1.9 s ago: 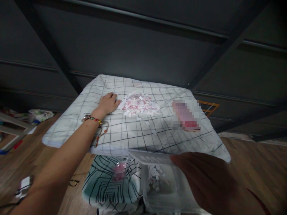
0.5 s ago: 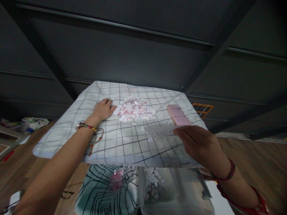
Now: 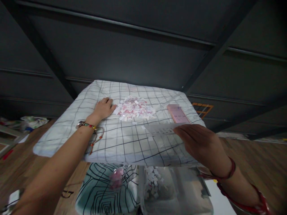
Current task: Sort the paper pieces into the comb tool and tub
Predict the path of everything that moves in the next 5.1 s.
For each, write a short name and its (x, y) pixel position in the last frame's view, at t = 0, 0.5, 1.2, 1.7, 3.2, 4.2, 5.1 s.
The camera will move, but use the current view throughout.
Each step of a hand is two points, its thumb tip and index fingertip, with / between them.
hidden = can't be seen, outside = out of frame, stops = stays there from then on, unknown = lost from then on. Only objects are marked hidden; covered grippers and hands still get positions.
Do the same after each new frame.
clear plastic comb tool: (163, 128) (161, 134) (157, 139) (157, 134) (157, 131) (154, 143) (146, 167)
right hand: (186, 133)/(174, 134) (183, 135)/(172, 137) (181, 138)/(168, 141) (179, 136)/(167, 138) (182, 129)/(171, 133) (181, 140)/(167, 143) (176, 161)/(160, 166)

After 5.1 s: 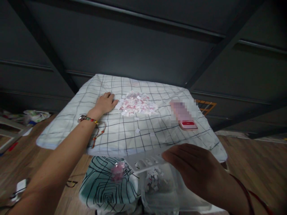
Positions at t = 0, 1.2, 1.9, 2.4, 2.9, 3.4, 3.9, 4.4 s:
clear plastic comb tool: (149, 161) (155, 121) (154, 118) (153, 119) (153, 124) (155, 129) (168, 143) (184, 157)
white paper scrap: (138, 131) (138, 131) (138, 131) (138, 131) (138, 131) (144, 138) (150, 148) hidden
left hand: (117, 100)/(114, 96) (116, 100)/(113, 95) (115, 96)/(115, 98) (107, 96)/(111, 93) (108, 97)/(108, 93) stops
right hand: (180, 156)/(162, 160) (174, 119)/(164, 120) (172, 117)/(163, 118) (172, 118)/(162, 119) (172, 119)/(160, 122) (172, 120)/(162, 125) (191, 131)/(179, 136) (210, 151)/(194, 155)

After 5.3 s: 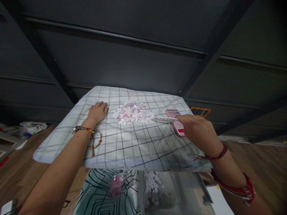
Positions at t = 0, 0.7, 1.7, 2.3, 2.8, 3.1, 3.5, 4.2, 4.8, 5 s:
clear plastic comb tool: (166, 119) (168, 124) (172, 126) (168, 133) (163, 132) (157, 129) (158, 132) (151, 131) (148, 124) (158, 122)
right hand: (184, 122)/(175, 121) (187, 126)/(177, 125) (193, 129)/(181, 127) (193, 134)/(179, 133) (184, 132)/(171, 131) (177, 128)/(165, 128) (180, 131)/(168, 132) (171, 130)/(160, 133) (164, 124)/(156, 124) (175, 123)/(165, 121)

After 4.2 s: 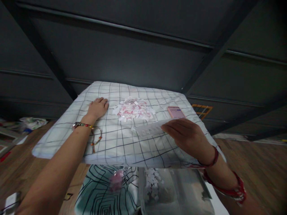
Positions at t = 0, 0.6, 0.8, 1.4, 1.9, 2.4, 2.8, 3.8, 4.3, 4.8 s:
clear plastic comb tool: (152, 128) (149, 121) (159, 119) (176, 127) (181, 135) (171, 134) (180, 127) (166, 138) (163, 142) (183, 168)
right hand: (173, 128)/(162, 130) (166, 122)/(157, 121) (177, 120)/(167, 118) (201, 135)/(188, 130) (204, 139)/(191, 134) (192, 138)/(179, 134) (200, 135)/(190, 129) (190, 139)/(176, 138) (181, 135)/(171, 141) (210, 159)/(197, 166)

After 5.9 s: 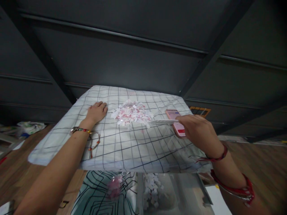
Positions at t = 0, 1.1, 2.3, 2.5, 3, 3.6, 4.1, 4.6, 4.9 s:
clear plastic comb tool: (166, 121) (169, 116) (165, 125) (167, 122) (167, 121) (163, 124) (163, 119) (160, 117) (164, 121)
right hand: (186, 124)/(175, 123) (185, 122)/(176, 119) (186, 126)/(175, 125) (186, 125)/(177, 124) (186, 124)/(177, 123) (181, 126)/(173, 124) (182, 122)/(174, 121) (174, 119)/(168, 116) (182, 122)/(173, 121)

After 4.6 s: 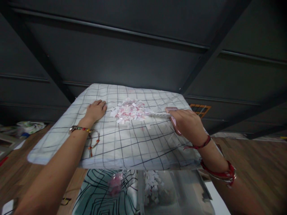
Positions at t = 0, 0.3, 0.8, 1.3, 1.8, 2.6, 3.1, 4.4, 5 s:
clear plastic comb tool: (160, 114) (163, 119) (162, 118) (162, 123) (167, 132) (186, 168) (155, 126) (143, 117) (145, 118)
left hand: (106, 106)/(106, 103) (106, 106)/(106, 103) (106, 106)/(106, 103) (106, 106)/(107, 103) (106, 106)/(106, 103) (106, 106)/(106, 102) (104, 103)/(105, 100) (116, 114)/(109, 118) (116, 114)/(109, 118)
right hand: (174, 117)/(168, 113) (182, 119)/(173, 119) (181, 120)/(172, 119) (183, 123)/(173, 123) (189, 130)/(180, 130) (219, 169)/(202, 171) (175, 127)/(164, 127) (163, 118)/(152, 118) (163, 118)/(153, 119)

